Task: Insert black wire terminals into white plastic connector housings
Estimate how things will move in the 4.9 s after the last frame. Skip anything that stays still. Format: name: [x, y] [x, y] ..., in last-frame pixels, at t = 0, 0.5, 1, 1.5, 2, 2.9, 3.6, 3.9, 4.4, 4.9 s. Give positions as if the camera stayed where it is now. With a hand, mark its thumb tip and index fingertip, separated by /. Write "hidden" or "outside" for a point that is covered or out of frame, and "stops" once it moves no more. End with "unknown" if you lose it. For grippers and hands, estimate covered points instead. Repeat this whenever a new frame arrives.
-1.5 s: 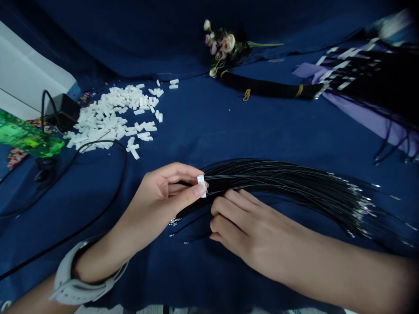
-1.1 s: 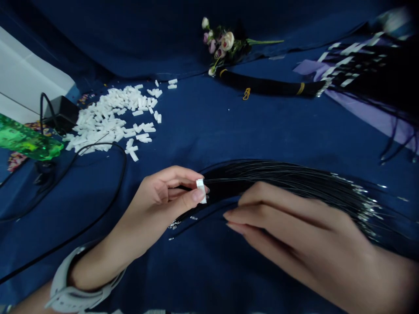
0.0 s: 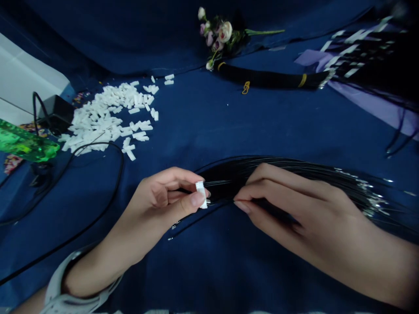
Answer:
white plastic connector housing: [202, 194] [213, 207] [216, 220] [204, 235] [204, 283] [206, 243] [207, 239] [207, 238] [207, 238] [209, 242]
black wire with metal terminals: [230, 202] [223, 216] [239, 219] [219, 218] hidden hidden hidden hidden hidden hidden
black wire with metal terminals: hidden hidden hidden hidden hidden [243, 233] [237, 226] [236, 228] [238, 229] [234, 224]
left hand: [213, 191]/[207, 182] [224, 220]/[221, 199] [216, 217]/[228, 220] [214, 227]/[220, 213] [211, 298]/[213, 283] [219, 247]/[213, 231] [222, 249]/[214, 228] [222, 247]/[214, 228] [224, 245]/[215, 229] [220, 249]/[216, 233]
right hand: [243, 199]/[237, 201] [237, 214]/[233, 225] [247, 217]/[245, 210] [261, 272]/[227, 230] [224, 226]/[215, 231] [265, 218]/[252, 235] [253, 217]/[244, 231] [252, 220]/[248, 231] [252, 215]/[248, 228] [246, 212]/[244, 228]

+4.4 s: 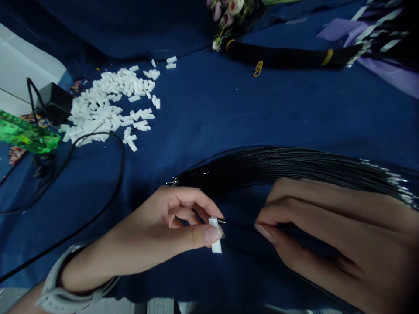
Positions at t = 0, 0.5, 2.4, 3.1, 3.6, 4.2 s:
white plastic connector housing: [215, 235] [217, 238] [223, 246] [223, 246] [226, 245] [243, 292]
black wire with metal terminals: [250, 226] [245, 221] [238, 231] [234, 231] [233, 234] hidden
left hand: [234, 242]/[224, 224] [228, 246]/[224, 229] [233, 244]/[241, 228] [229, 243]/[243, 235] [235, 250]/[244, 242] outside/[250, 300]
right hand: [267, 212]/[262, 225] [260, 208]/[256, 224] [261, 225]/[248, 242] [253, 220]/[239, 238] [249, 234]/[235, 241] [235, 202]/[224, 203]

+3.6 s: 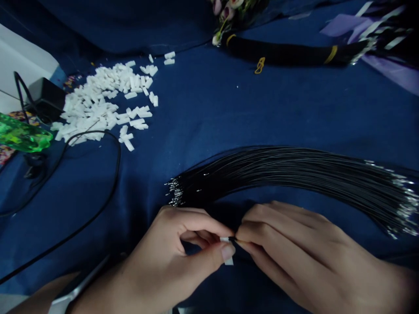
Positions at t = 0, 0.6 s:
white plastic connector housing: [227, 250] [245, 302]
left hand: [236, 256]/[246, 248] outside/[253, 310]
right hand: [252, 240]/[236, 247] [237, 206]/[224, 207]

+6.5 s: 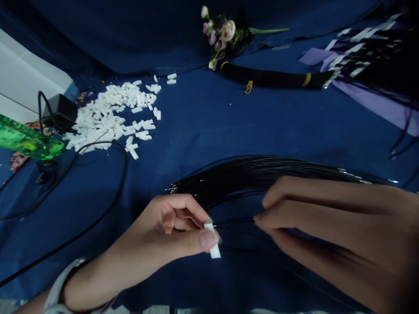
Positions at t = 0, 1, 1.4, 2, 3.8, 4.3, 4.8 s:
white plastic connector housing: [213, 240] [222, 253] [231, 270] [234, 283] [213, 238] [213, 237] [219, 245]
black wire with metal terminals: [249, 221] [226, 242] hidden hidden hidden hidden hidden
left hand: [227, 246]/[214, 228] [228, 260]/[230, 247] [236, 277]/[234, 274] [241, 292]/[239, 294] [226, 239]/[214, 229] [224, 241]/[215, 228] [222, 251]/[220, 237]
right hand: [268, 212]/[266, 230] [248, 243]/[251, 275] [232, 214]/[222, 222] [221, 211]/[218, 218] unknown

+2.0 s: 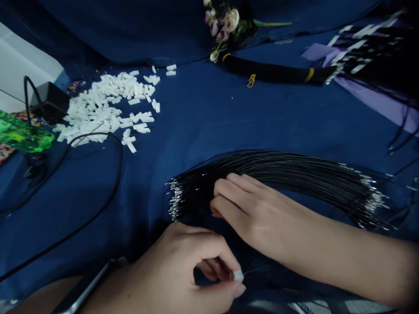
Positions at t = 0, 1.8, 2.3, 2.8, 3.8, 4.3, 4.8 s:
white plastic connector housing: [238, 277] [217, 232] [217, 232] [223, 239] [226, 243] [227, 243] [230, 254]
black wire with metal terminals: hidden hidden hidden [240, 226] [239, 231] [239, 229] [241, 241]
left hand: [244, 286]/[242, 288] [231, 233]/[218, 223] [229, 236]/[219, 223] [226, 245]/[224, 231] [227, 250]/[230, 230] [231, 253]/[232, 230] [237, 256]/[235, 241]

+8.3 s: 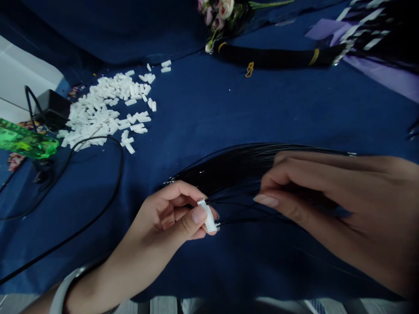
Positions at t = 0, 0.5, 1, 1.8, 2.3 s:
black wire with metal terminals: [252, 220] [253, 218] [254, 217] [254, 216] [244, 215]
right hand: [257, 188]/[267, 197] [260, 190]/[271, 197] [255, 185]/[266, 195] [262, 186]/[272, 197] [253, 193]/[263, 207]

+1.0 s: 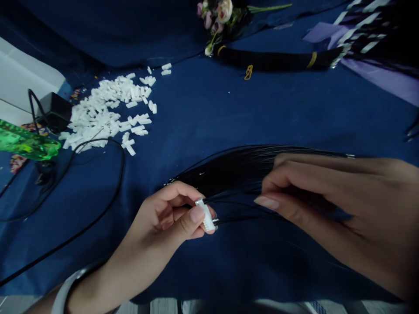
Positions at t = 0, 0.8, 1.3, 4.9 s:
black wire with metal terminals: [252, 218] [252, 217] [243, 216] hidden
left hand: [212, 203]/[206, 208] [210, 203]/[206, 204] [211, 198]/[205, 204] [249, 206]/[264, 206]
right hand: [253, 187]/[265, 196] [259, 188]/[270, 198] [251, 194]/[261, 208] [291, 112]/[273, 112]

